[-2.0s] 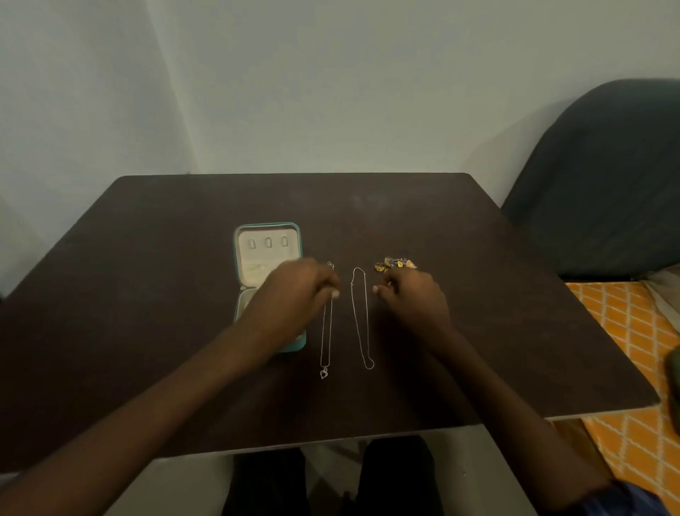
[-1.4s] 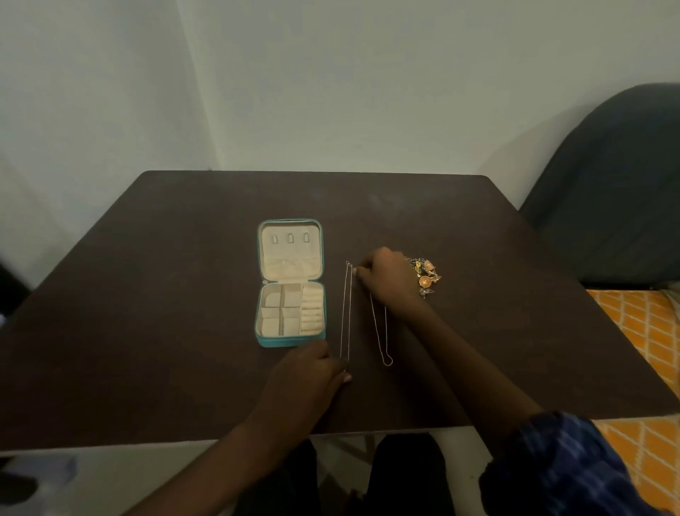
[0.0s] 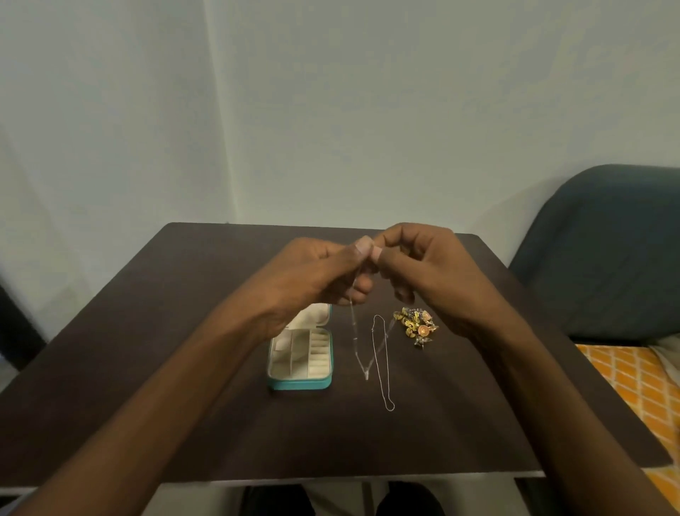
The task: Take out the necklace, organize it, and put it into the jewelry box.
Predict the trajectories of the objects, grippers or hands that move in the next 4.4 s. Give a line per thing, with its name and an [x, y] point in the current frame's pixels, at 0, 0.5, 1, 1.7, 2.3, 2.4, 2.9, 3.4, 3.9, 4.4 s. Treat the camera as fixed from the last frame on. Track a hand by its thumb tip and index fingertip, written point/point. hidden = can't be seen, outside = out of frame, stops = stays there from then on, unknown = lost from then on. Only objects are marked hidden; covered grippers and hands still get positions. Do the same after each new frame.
silver necklace with pendant: [363, 330] [346, 281] [342, 279] [364, 317] [363, 315] [363, 312] [373, 308] [365, 313] [365, 311] [369, 305]
left hand: [370, 241]/[380, 271] [340, 204]/[351, 224] [348, 232]/[364, 242] [373, 274]/[384, 290] [364, 262]/[379, 273] [364, 265]/[380, 278] [371, 291]/[368, 314] [373, 275]/[357, 299] [360, 264]/[362, 286] [363, 285]/[379, 276]
right hand: [371, 249]/[368, 258] [376, 262]/[363, 270] [339, 308]/[321, 302] [369, 261]/[365, 263] [366, 298]/[356, 291] [373, 295]/[362, 290] [392, 286]/[393, 298] [376, 313]/[363, 304] [369, 330]/[361, 311] [363, 328]/[369, 319]

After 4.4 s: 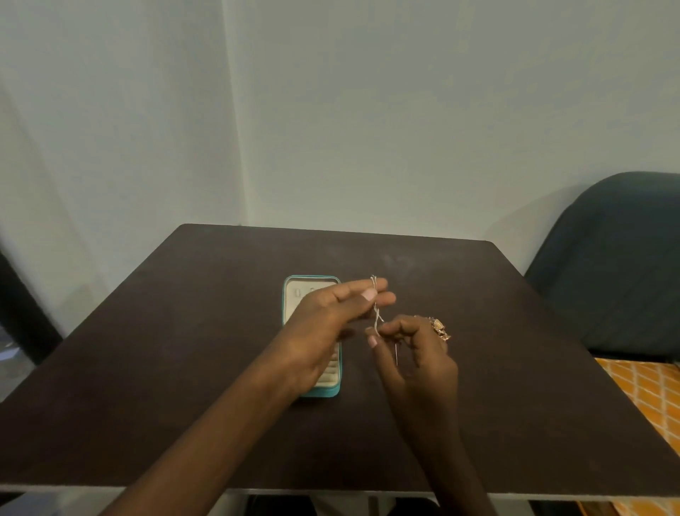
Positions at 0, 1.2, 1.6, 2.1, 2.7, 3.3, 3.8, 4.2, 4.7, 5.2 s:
silver necklace with pendant: [378, 314] [366, 343] [376, 342] [354, 334] [348, 342] [309, 329] [292, 317] [285, 313] [288, 306] [291, 301]
left hand: [373, 293]/[389, 283] [371, 320]/[387, 323] [377, 331]/[386, 346] [345, 321]/[359, 329] [348, 322]/[357, 341] [306, 298]/[325, 322] [290, 298]/[301, 314] [281, 298]/[294, 305] [272, 282]/[282, 278] [296, 292]/[294, 277]
right hand: [372, 337]/[378, 328] [374, 340]/[365, 324] [381, 325]/[370, 331] [369, 330]/[362, 346] [353, 340]/[342, 318] [320, 319]/[316, 317] [303, 308]/[303, 304] [297, 305]/[300, 304] [297, 301]/[299, 300] [301, 289]/[302, 285]

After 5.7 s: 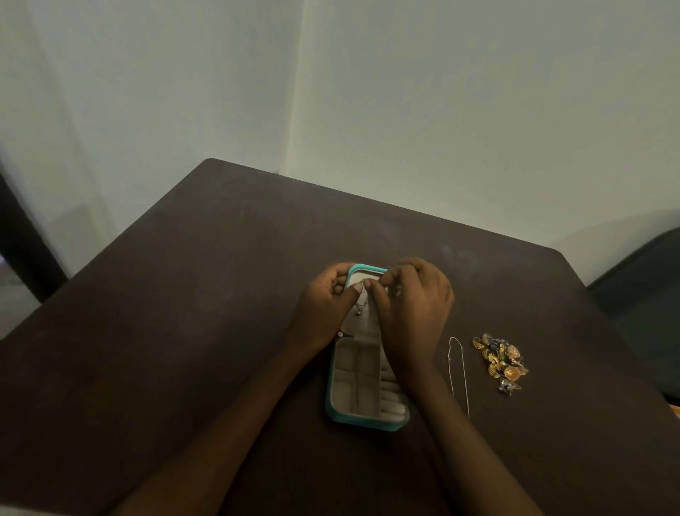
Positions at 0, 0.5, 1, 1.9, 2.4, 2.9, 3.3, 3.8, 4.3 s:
plain silver chain necklace: [458, 372] [458, 372] [458, 372] [458, 372] [443, 386] [454, 399] [490, 438] [481, 392] [470, 391]
left hand: [360, 283]/[361, 267] [360, 297]/[359, 266] [359, 308]/[360, 265] [359, 326]/[367, 296] [480, 438]/[490, 413] [500, 457]/[493, 445] [564, 452]/[566, 458] [571, 365]/[589, 387] [547, 391]/[588, 395]
right hand: [371, 282]/[385, 282] [372, 282]/[394, 267] [376, 288]/[403, 263] [474, 475]/[474, 444] [474, 480]/[481, 480] [506, 459]/[513, 468] [577, 445]/[572, 460] [622, 452]/[600, 442] [576, 489]/[545, 469]

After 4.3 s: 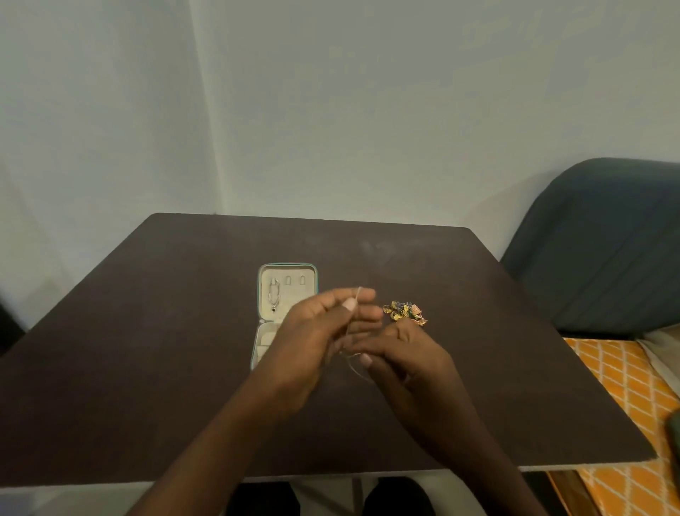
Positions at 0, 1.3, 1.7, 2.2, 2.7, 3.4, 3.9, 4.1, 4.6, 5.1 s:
plain silver chain necklace: [354, 335] [346, 331] [349, 335] [346, 359] [341, 360] [318, 346] [298, 308] [287, 304] [289, 287] [288, 286]
left hand: [353, 301]/[376, 296] [324, 299]/[332, 313] [341, 337]/[355, 317] [342, 345]/[352, 350] [333, 346]/[344, 346] [310, 342]/[317, 336] [274, 304]/[265, 284] [261, 285]/[239, 257] [285, 286]/[266, 263] [285, 288]/[265, 265]
right hand: [364, 351]/[345, 345] [372, 354]/[360, 350] [347, 359]/[336, 355] [350, 348]/[343, 330] [340, 357]/[338, 362] [318, 346]/[309, 349] [292, 292]/[292, 294] [285, 284]/[286, 284] [288, 279]/[288, 280] [286, 275]/[292, 272]

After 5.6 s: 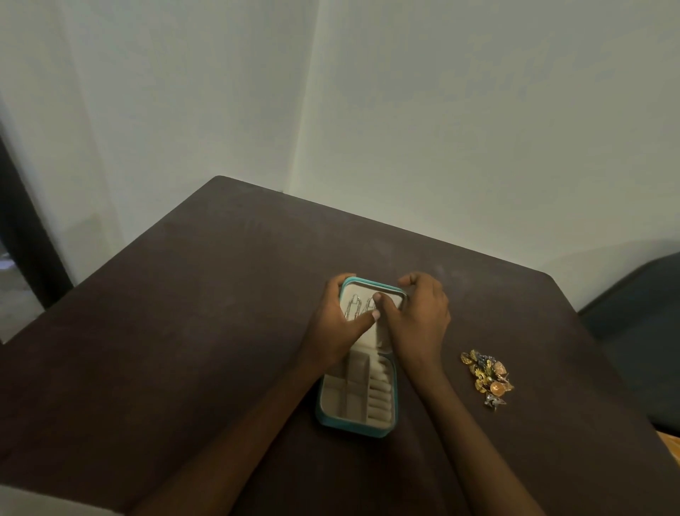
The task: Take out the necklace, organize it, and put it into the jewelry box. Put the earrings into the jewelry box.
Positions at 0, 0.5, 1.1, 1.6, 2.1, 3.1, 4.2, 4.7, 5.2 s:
rose-gold drop earring: [498, 388] [498, 388] [498, 388] [498, 388] [488, 389] [505, 415] [469, 399] [464, 392] [506, 401]
rose-gold drop earring: [500, 369] [500, 369] [500, 369] [500, 369] [500, 369] hidden [499, 367] [515, 358] [523, 402]
left hand: [375, 312]/[357, 278] [368, 324]/[345, 269] [348, 339]/[319, 283] [450, 361]/[451, 313] [481, 400]/[486, 359] [496, 392]/[509, 386] [478, 401]/[476, 380] [474, 390]/[476, 362] [511, 405]/[524, 387]
right hand: [380, 294]/[399, 283] [386, 304]/[413, 282] [442, 389]/[461, 369] [494, 402]/[502, 377] [508, 397]/[506, 395] [513, 408]/[509, 392] [510, 376]/[512, 388] [527, 366]/[529, 377] [526, 397]/[517, 413]

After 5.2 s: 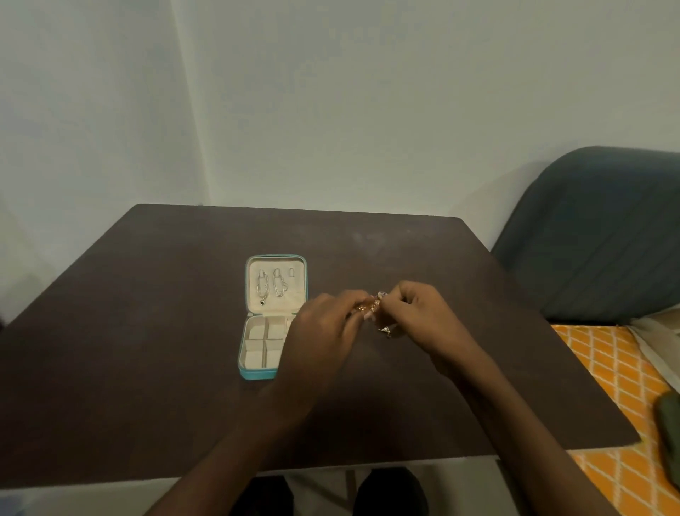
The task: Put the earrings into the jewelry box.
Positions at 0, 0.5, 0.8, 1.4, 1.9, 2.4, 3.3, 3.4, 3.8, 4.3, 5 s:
rose-gold drop earring: [362, 310] [323, 311] [286, 318] [250, 348] [251, 353] [245, 354] [247, 360] stops
rose-gold drop earring: [375, 306] [334, 315] [301, 324] [262, 351] [258, 353] [254, 353] [255, 359] stops
small triangular silver earring: [386, 331] [386, 331] [386, 331] [386, 331] [386, 331] [386, 331] [386, 331] [386, 331] [386, 331] [386, 331] [368, 352]
left hand: [366, 311]/[371, 294] [334, 310]/[331, 293] [299, 313]/[292, 295] [261, 345]/[260, 331] [251, 345]/[260, 339] [246, 342]/[250, 337] [247, 340]/[259, 345] [248, 347]/[262, 345] [256, 346]/[256, 338] [306, 321]/[308, 319] [370, 353]/[371, 338]
right hand: [376, 302]/[378, 317] [341, 311]/[338, 309] [302, 317]/[303, 308] [268, 338]/[271, 334] [261, 339]/[255, 335] [263, 338]/[254, 338] [259, 344]/[262, 346] [260, 341]/[267, 347] [293, 327]/[296, 325] [387, 331]/[392, 336] [373, 336]/[372, 359]

